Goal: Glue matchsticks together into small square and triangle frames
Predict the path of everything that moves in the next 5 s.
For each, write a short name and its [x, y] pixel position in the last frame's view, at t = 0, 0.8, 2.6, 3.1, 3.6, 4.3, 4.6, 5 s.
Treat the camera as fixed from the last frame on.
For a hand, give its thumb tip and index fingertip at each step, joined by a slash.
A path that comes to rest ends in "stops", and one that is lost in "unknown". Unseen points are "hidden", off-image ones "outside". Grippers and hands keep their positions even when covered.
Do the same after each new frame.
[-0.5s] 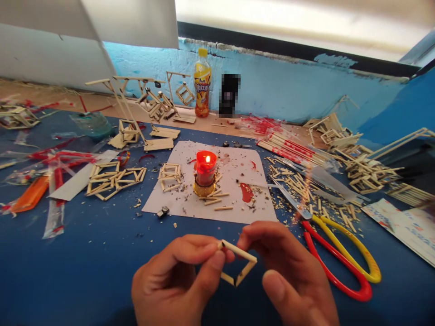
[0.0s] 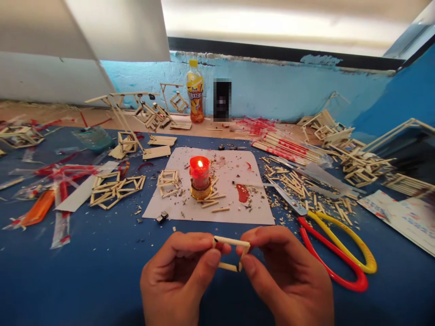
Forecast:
small square matchstick frame: [230, 254] [265, 268] hidden hidden [260, 263] [251, 264] stops
left hand: [218, 243]/[212, 249] [225, 244]/[225, 239] unknown
right hand: [243, 254]/[245, 251] [276, 254]/[284, 252] unknown

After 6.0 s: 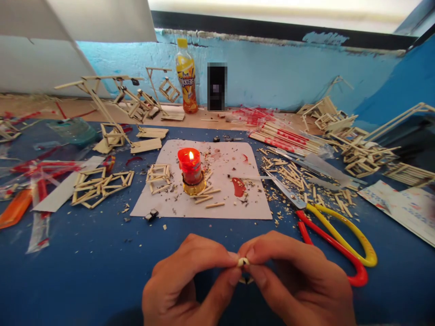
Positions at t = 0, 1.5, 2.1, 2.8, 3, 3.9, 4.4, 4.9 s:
small square matchstick frame: [244, 271] [289, 298] [257, 267] [258, 275] [250, 274] hidden [178, 314] [189, 274]
translucent glue stick with blackened tip: [250, 177] hidden hidden hidden hidden [246, 165] [241, 168] [216, 143]
left hand: [234, 261]/[243, 265] [265, 282]/[262, 267] [256, 265]/[266, 269] [247, 256]/[252, 264] [233, 255]/[239, 263] unknown
right hand: [247, 260]/[246, 265] [337, 272]/[308, 249] [269, 270]/[266, 272] [305, 288]/[264, 266] [330, 310]/[279, 259] [240, 180]/[240, 174] [246, 169]/[242, 173] [217, 147]/[216, 152]

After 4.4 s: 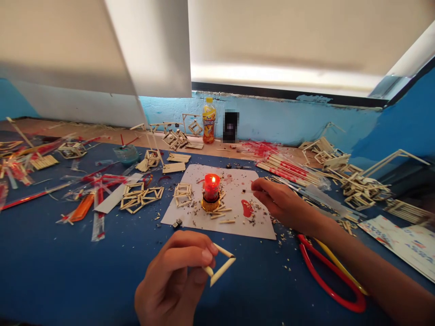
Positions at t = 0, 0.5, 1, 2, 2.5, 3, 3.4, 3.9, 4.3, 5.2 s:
small square matchstick frame: [219, 264] [219, 254] [218, 253] [235, 255] [235, 261] [231, 263] [227, 229] [219, 238] [212, 240] [215, 243]
translucent glue stick with blackened tip: [251, 190] [240, 174] [237, 167] [253, 223] [251, 229] [251, 228] [257, 209] [238, 177] [228, 177] [227, 178]
left hand: [203, 261]/[213, 262] [205, 252]/[215, 253] [204, 257]/[212, 253] [232, 233]/[234, 236] [233, 233]/[235, 234] [230, 232]/[233, 237] [229, 227]/[227, 224] [215, 235]/[215, 235] [207, 240]/[207, 238] [210, 244]/[212, 241]
right hand: [255, 192]/[252, 195] [235, 174]/[234, 177] [236, 171]/[233, 172] [261, 226]/[259, 231] [262, 233]/[257, 236] [262, 232]/[258, 234] [258, 212]/[259, 212] [240, 178]/[235, 179] [233, 175]/[228, 177] [229, 177]/[226, 180]

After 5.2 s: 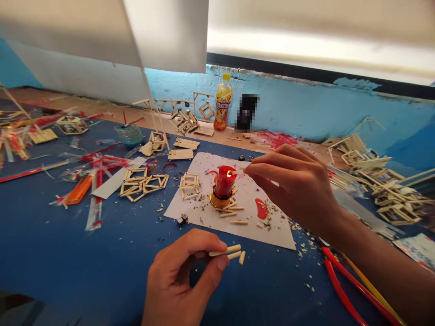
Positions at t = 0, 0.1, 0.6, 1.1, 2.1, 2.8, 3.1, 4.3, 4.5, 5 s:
small square matchstick frame: [230, 254] [230, 254] [231, 256] [230, 254] [265, 306] [269, 289] [278, 292] [263, 286] [253, 275] [226, 195]
translucent glue stick with blackened tip: [246, 173] [246, 173] [245, 172] [247, 169] [304, 277] [293, 261] [288, 256] [287, 255] [286, 228] [257, 167]
left hand: [222, 252]/[227, 254] [221, 253]/[227, 255] [222, 253]/[227, 256] [222, 250]/[226, 255] [259, 260]/[255, 263] [262, 251]/[256, 249] [267, 260]/[258, 251] [266, 261]/[250, 253] [252, 248]/[238, 242] [224, 184]/[218, 185]
right hand: [250, 172]/[245, 175] [251, 172]/[245, 175] [253, 172]/[245, 175] [254, 169]/[245, 171] [290, 275]/[289, 274] [282, 259]/[277, 259] [283, 255]/[280, 259] [307, 260]/[299, 265] [301, 229]/[295, 234] [258, 165]/[253, 169]

